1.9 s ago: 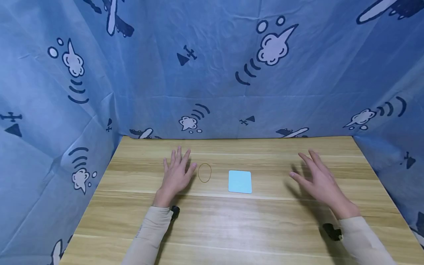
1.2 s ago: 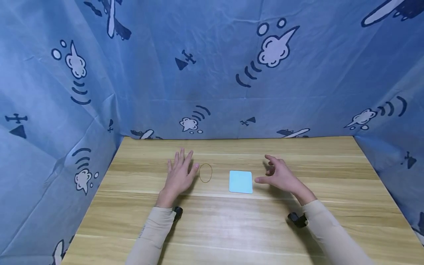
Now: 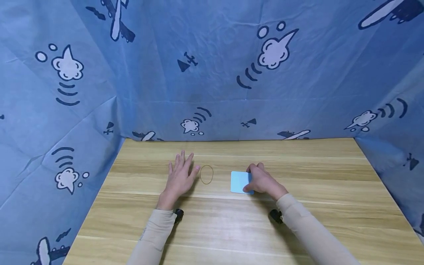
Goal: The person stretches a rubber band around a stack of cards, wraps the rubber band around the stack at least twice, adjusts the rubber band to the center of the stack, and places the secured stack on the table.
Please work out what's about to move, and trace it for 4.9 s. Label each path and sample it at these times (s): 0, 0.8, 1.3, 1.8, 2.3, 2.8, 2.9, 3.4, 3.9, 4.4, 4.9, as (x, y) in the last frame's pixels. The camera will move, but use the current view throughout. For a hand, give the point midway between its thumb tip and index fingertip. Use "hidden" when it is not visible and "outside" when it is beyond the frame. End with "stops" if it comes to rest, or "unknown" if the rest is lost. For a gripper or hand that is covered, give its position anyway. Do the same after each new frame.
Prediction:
stack of light blue cards: (242, 183) (243, 185) (242, 186) (243, 186) (242, 187) (243, 185) (243, 185) (247, 179) (248, 174) stops
right hand: (252, 181) (253, 184) (252, 185) (253, 186) (253, 184) (254, 176) (255, 175) (261, 169) (263, 164) (264, 161) (266, 162)

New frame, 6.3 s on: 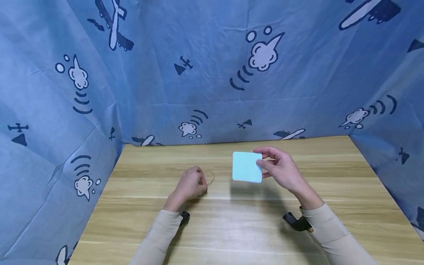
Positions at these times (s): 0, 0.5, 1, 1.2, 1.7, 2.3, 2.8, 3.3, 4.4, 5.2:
stack of light blue cards: (247, 167) (247, 167) (247, 168) (246, 168) (243, 168) (239, 163) (234, 165) (232, 170) (233, 172) (236, 168)
thin yellow rubber band: (208, 178) (207, 171) (201, 167) (204, 165) (206, 160) (213, 160) (226, 163) (230, 168) (235, 168) (234, 163)
left hand: (211, 185) (215, 165) (214, 160) (211, 161) (215, 163) (224, 159) (238, 162) (242, 164) (247, 179) (247, 184)
right hand: (262, 156) (262, 156) (262, 157) (261, 157) (258, 157) (256, 154) (251, 156) (247, 161) (247, 163) (250, 159)

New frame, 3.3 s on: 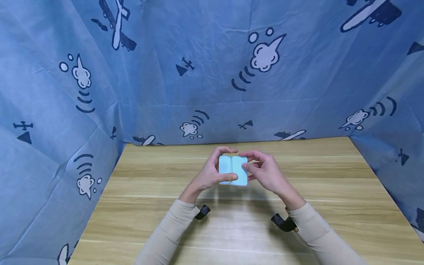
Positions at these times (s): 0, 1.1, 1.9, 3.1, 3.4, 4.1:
stack of light blue cards: (233, 170) (234, 172) (237, 168) (237, 148) (237, 149) (234, 154)
thin yellow rubber band: (231, 167) (237, 168) (236, 163) (233, 151) (233, 151) (230, 156)
left hand: (243, 164) (248, 179) (249, 183) (221, 157) (216, 153) (225, 154)
right hand: (248, 161) (248, 163) (251, 158) (258, 144) (257, 144) (252, 148)

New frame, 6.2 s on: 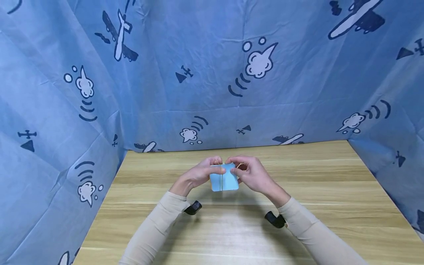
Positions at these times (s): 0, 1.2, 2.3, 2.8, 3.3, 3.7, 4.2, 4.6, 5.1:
stack of light blue cards: (224, 177) (222, 185) (229, 166) (227, 168) stops
thin yellow rubber band: (221, 177) (220, 186) (228, 166) (226, 168) (227, 169) stops
right hand: (235, 168) (231, 175) (243, 157) stops

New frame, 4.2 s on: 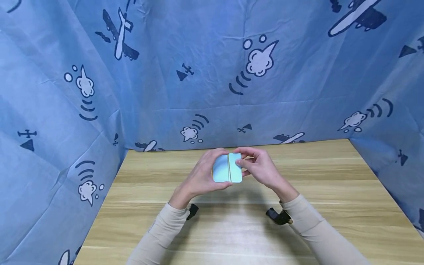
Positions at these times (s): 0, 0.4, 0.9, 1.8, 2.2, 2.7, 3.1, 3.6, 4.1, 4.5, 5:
left hand: (237, 169) (237, 170) (237, 170) (238, 172) (236, 171) (239, 172) (237, 171) (235, 169) (230, 170) (229, 170) (224, 164)
right hand: (242, 158) (243, 158) (243, 159) (243, 160) (243, 159) (243, 160) (242, 160) (242, 160) (239, 167) (240, 167) (246, 165)

